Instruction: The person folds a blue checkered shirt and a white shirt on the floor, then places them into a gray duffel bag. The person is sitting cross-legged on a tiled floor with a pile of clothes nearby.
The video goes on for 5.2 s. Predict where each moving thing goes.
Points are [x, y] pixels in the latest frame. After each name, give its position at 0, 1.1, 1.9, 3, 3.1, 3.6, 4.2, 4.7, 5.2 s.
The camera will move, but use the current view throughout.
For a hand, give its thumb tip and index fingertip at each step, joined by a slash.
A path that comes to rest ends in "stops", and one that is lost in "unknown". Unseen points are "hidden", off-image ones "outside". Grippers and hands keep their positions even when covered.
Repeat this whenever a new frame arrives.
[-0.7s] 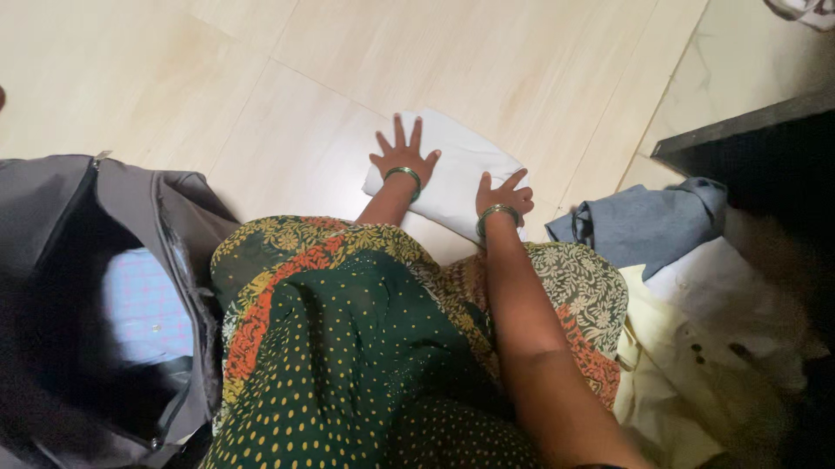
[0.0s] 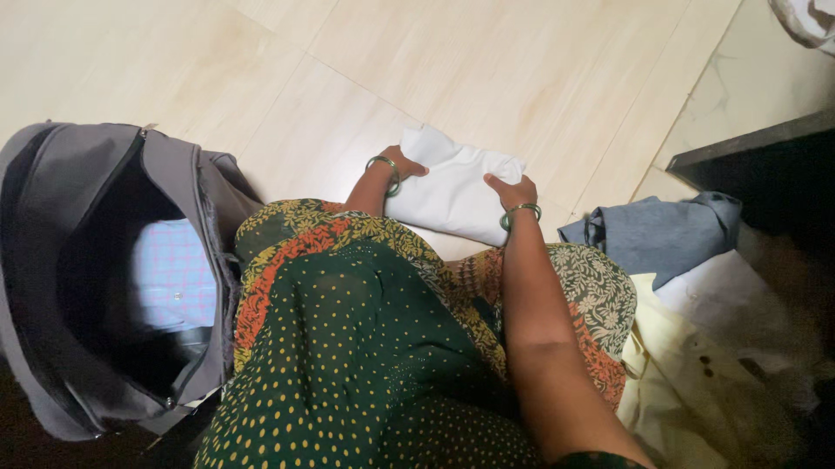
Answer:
white shirt: [453, 186] [463, 204] [463, 207] [148, 318] [165, 307] [170, 275] [158, 258] [166, 283] [166, 283]
pale yellow shirt: [691, 384] [691, 384] [691, 384] [691, 384] [691, 384] [691, 384] [691, 384] [724, 418] [812, 364]
left hand: [427, 173]/[413, 161] [452, 199]/[443, 184] [441, 205]/[429, 190] [193, 333]/[184, 341] [196, 317]/[192, 323] [171, 328]/[155, 345] [206, 278]/[173, 263] [214, 238]/[190, 223] [443, 214]/[435, 199]
right hand: [486, 178]/[505, 181] [471, 193]/[490, 186] [479, 221]/[506, 186] [127, 298]/[49, 297] [160, 292]/[94, 284] [359, 261]/[346, 236] [505, 258]/[511, 236] [686, 325]/[704, 319] [813, 302]/[816, 295]

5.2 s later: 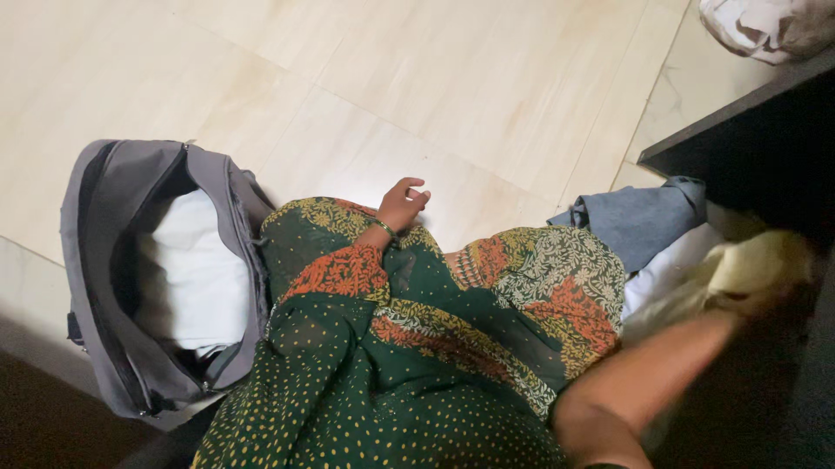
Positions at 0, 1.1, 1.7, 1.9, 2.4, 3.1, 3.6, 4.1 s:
pale yellow shirt: [744, 274] [537, 238] [532, 129] [438, 147] [431, 142] [465, 184] [476, 182] [446, 172]
left hand: [428, 194]/[420, 183] [439, 207]/[426, 191] [407, 172]/[404, 172] [374, 158]/[370, 166] [404, 185]/[388, 170] [417, 182]/[402, 154] [417, 170]/[420, 156] [437, 191]/[446, 181]
right hand: [748, 234]/[751, 229] [608, 297]/[613, 303] [524, 160]/[522, 155] [440, 242]/[442, 235] [462, 195]/[472, 178] [520, 181]/[513, 179] [552, 163]/[550, 150] [438, 214]/[449, 198]

